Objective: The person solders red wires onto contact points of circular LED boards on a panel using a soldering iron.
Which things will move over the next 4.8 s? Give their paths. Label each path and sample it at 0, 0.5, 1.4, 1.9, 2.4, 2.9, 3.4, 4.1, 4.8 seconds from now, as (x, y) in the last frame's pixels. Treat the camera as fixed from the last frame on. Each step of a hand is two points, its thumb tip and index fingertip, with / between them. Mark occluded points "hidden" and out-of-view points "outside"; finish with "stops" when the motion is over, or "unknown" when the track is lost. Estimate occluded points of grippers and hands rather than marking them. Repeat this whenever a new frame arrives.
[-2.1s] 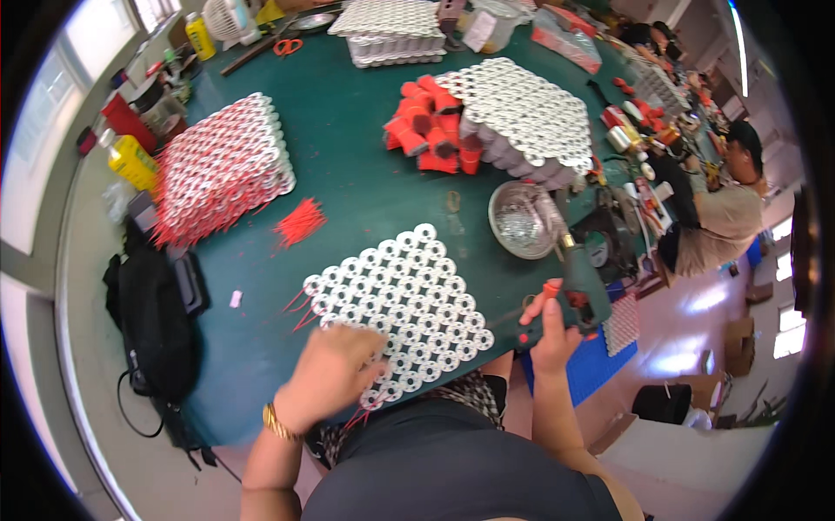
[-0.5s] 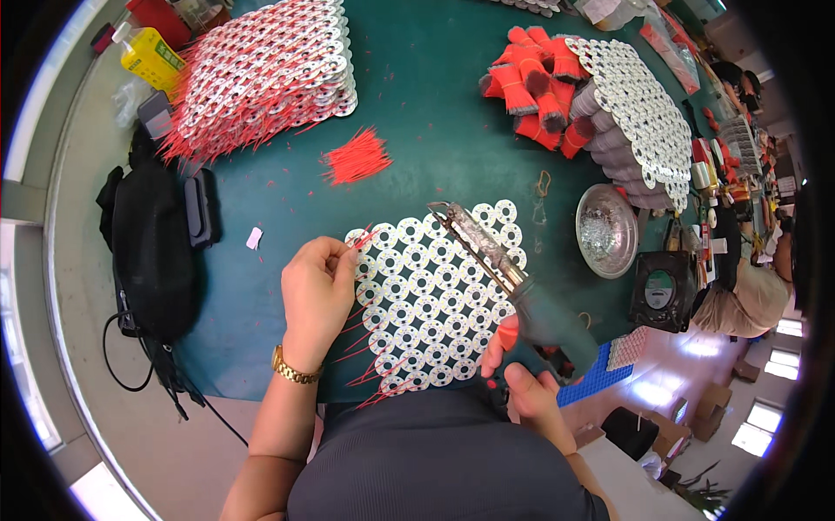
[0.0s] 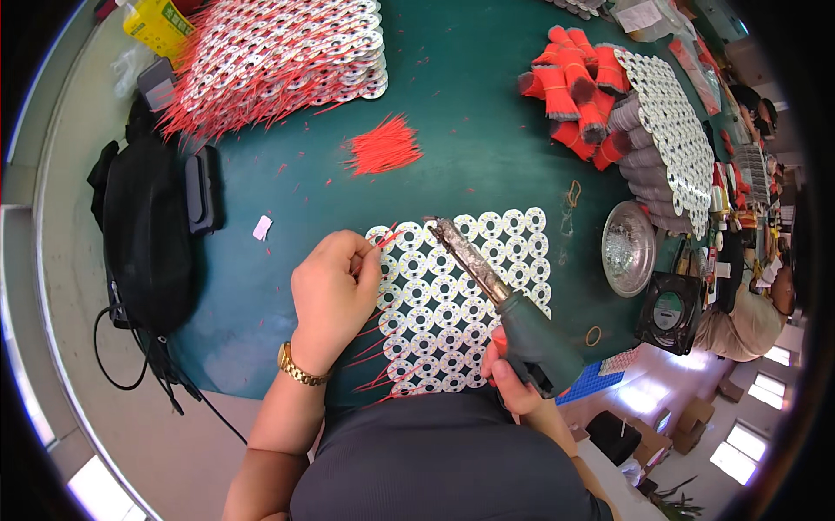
dark green soldering gun: (511, 307) (493, 305) (515, 306) (518, 318) (524, 308) (501, 313) (494, 312) (520, 325) (492, 322)
small bunch of red wires: (385, 240) (387, 241) (385, 240) (396, 245) (401, 251) (395, 240) (396, 239) (399, 249) (405, 247)
left hand: (373, 252)/(364, 261) (372, 255)/(365, 263) (373, 252)/(364, 258) (391, 254)/(383, 254) (395, 261)/(387, 259) (388, 248)/(380, 253) (389, 251)/(382, 255) (391, 261)/(385, 263) (397, 255)/(387, 261)
right hand: (487, 365)/(489, 330) (477, 363)/(476, 345) (484, 366)/(487, 333) (482, 375)/(487, 363) (495, 364)/(501, 330) (485, 369)/(489, 347) (479, 367)/(480, 356) (486, 378)/(490, 367) (478, 380)/(481, 359)

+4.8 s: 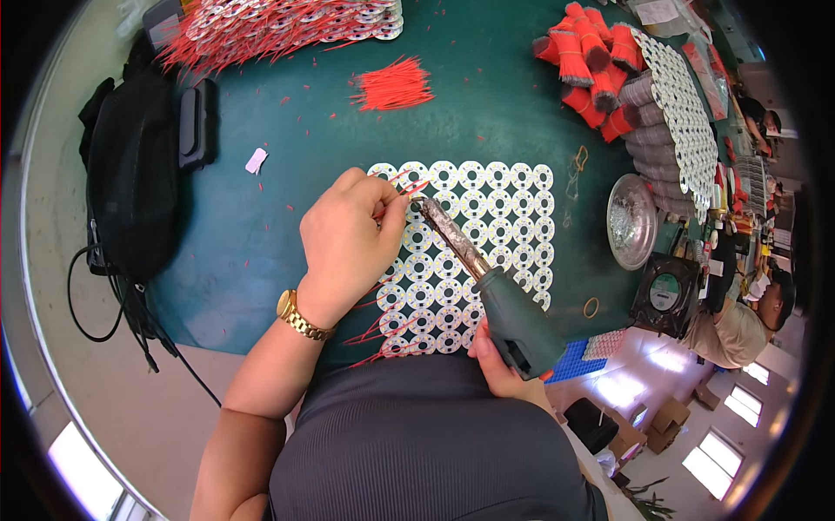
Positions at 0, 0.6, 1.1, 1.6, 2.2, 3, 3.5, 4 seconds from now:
dark green soldering gun: (492, 281) (525, 282) (520, 295) (497, 289) (500, 290) (521, 320) (491, 311) (489, 310)
small bunch of red wires: (407, 191) (406, 192) (407, 217) (403, 221) (403, 219) (401, 242) stops
left hand: (399, 199)/(388, 206) (402, 197)/(389, 207) (395, 229)/(382, 232) (383, 231)/(375, 234) (386, 231)/(378, 235) (391, 249)/(381, 254) (384, 251)/(374, 255) (382, 250)/(372, 254)
right hand: (474, 342)/(478, 320) (495, 336)/(497, 318) (482, 354)/(484, 339) (477, 346)/(480, 336) (482, 343)/(483, 342) (487, 367)/(491, 345) (463, 364)/(472, 343) (467, 361)/(470, 353)

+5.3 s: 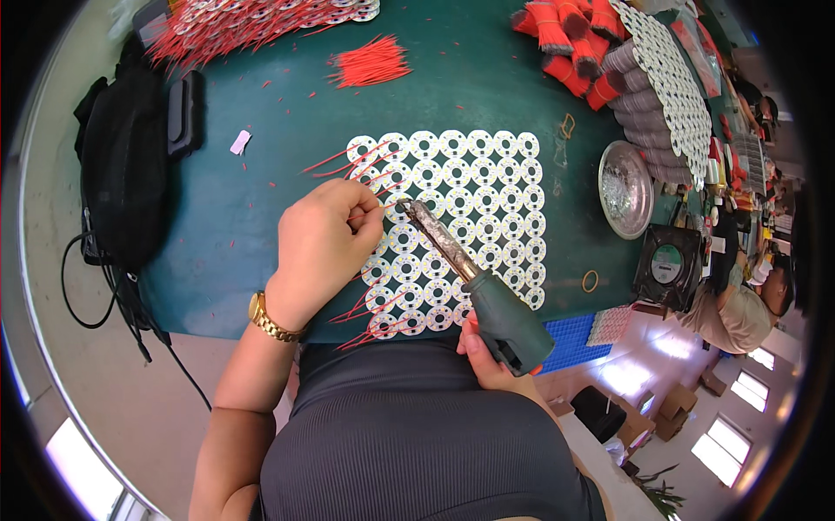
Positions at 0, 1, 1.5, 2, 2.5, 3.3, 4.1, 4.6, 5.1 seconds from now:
dark green soldering gun: (480, 283) (506, 280) (489, 290) (487, 309) (496, 298) (484, 300) (492, 300) (487, 298) (484, 298)
small bunch of red wires: hidden hidden hidden (383, 96) (381, 211) stops
left hand: (374, 211)/(367, 211) (355, 149)/(345, 150) (380, 58)/(367, 55) (369, 112)/(360, 104) (376, 218)/(367, 221) stops
right hand: (463, 339)/(465, 314) (474, 333)/(481, 305) (461, 345)/(467, 306) (460, 347)/(464, 336) (468, 351)/(468, 318) (469, 348)/(468, 341) (470, 352)/(475, 332) (467, 346)/(469, 346) (468, 344)/(468, 344)

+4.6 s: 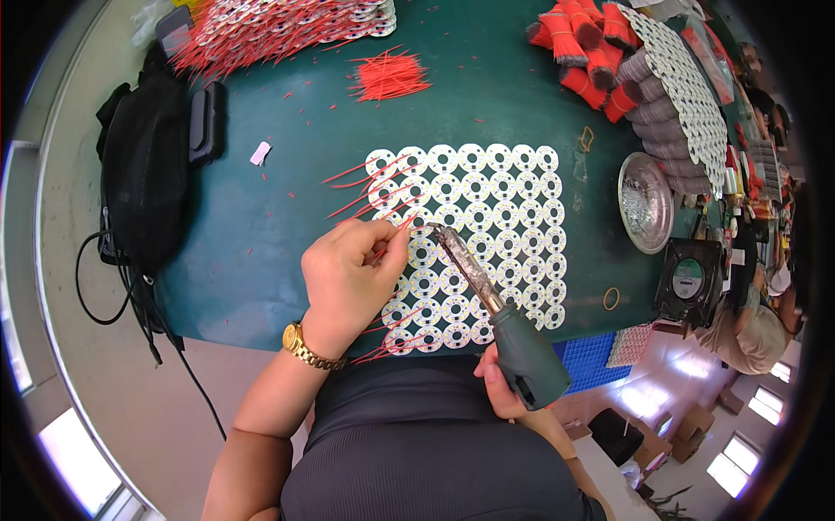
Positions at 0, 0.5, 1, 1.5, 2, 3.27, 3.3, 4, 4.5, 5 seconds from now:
dark green soldering gun: (505, 317) (502, 317) (511, 321) (531, 338) (513, 337) (522, 351) (520, 352) (509, 344) (528, 345) (530, 330)
small bunch of red wires: (404, 225) (405, 224) (405, 225) (400, 248) (400, 258) hidden hidden hidden hidden hidden
left hand: (397, 233)/(390, 237) (398, 232)/(391, 237) (401, 233)/(393, 235) (388, 256)/(384, 254) (391, 264)/(380, 264) (400, 267)/(394, 267) (410, 275)/(404, 274) (407, 265)/(401, 277) (406, 266)/(398, 275) (385, 102)/(368, 94)
right hand: (484, 365)/(486, 365) (485, 363)/(485, 364) (482, 372)/(486, 353) (487, 383)/(494, 348) (492, 408)/(490, 359) (495, 405)/(496, 367) (493, 411)/(495, 368) (494, 401)/(495, 373) (499, 404)/(504, 356) (509, 387)/(503, 341)

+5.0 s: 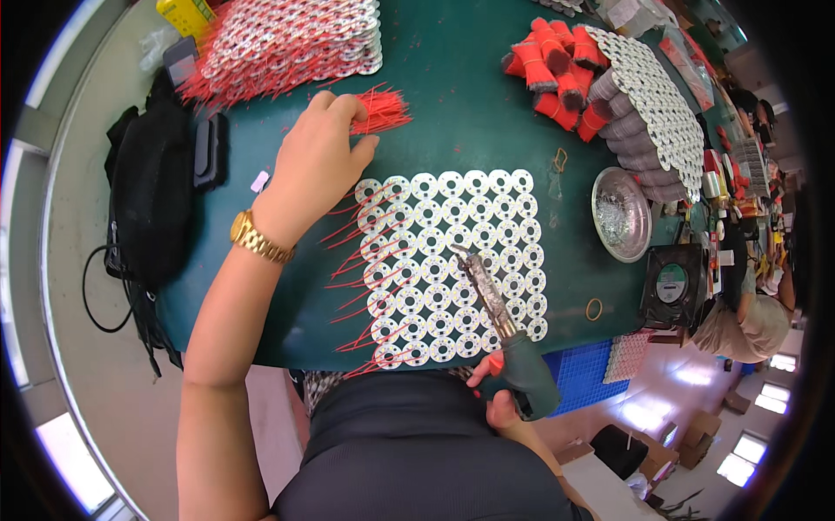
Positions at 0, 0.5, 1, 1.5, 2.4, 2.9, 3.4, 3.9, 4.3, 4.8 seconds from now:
dark green soldering gun: (515, 343) (494, 348) (487, 348) (508, 356) (495, 376) (525, 364) (498, 375) (490, 376) (493, 380) (516, 357)
small bunch of red wires: hidden hidden (380, 93) (393, 288) (390, 293) (385, 306) (383, 305) (380, 307) (382, 306) (355, 297)
left hand: (371, 135)/(356, 128) (367, 115)/(363, 111) (362, 104)/(358, 93) (383, 298)/(380, 298) (385, 302)/(381, 306) (377, 315)/(373, 319) (375, 316)/(369, 322) (375, 313)/(369, 322) (371, 313)/(369, 319) (342, 305)/(336, 309)
right hand: (497, 397)/(490, 355) (477, 392)/(472, 368) (475, 391)/(472, 366) (479, 395)/(484, 362) (472, 415)/(474, 391) (493, 404)/(493, 386) (477, 413)/(480, 393) (475, 404)/(475, 396) (478, 398)/(481, 395) (479, 396)/(485, 367)

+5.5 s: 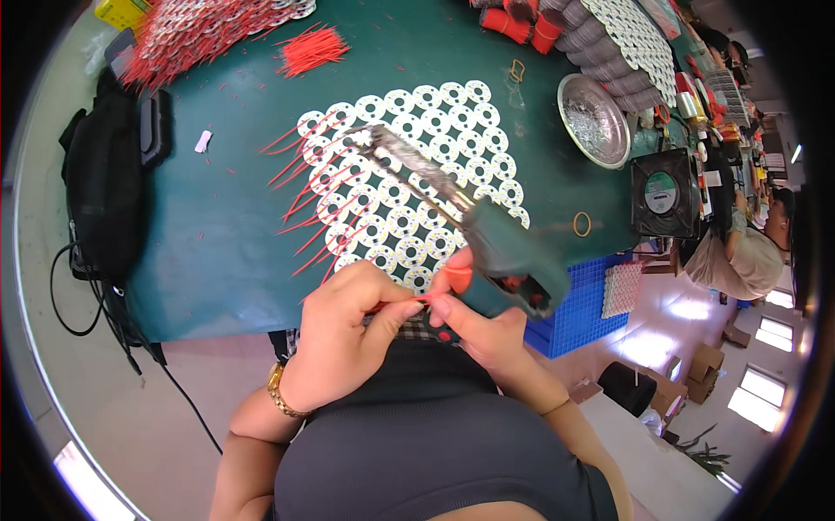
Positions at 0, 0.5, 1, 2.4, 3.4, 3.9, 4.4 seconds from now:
dark green soldering gun: (479, 219) (519, 200) (534, 229) (489, 320) (511, 330) (519, 342) (507, 346)
small bunch of red wires: (425, 298) (424, 249) (363, 238) (358, 257) (329, 227) (382, 278) (380, 273)
left hand: (413, 309)/(405, 310) (424, 272)/(418, 253) (346, 248)/(347, 244) (362, 252)/(354, 267) (327, 242)/(318, 243) (369, 288)/(364, 282) (368, 282)/(361, 285)
right hand: (434, 301)/(443, 262) (452, 263)/(478, 218) (485, 303)/(494, 259) (470, 369)/(467, 338) (477, 360)/(486, 339) (478, 373)/(482, 354) (485, 386)/(475, 359)

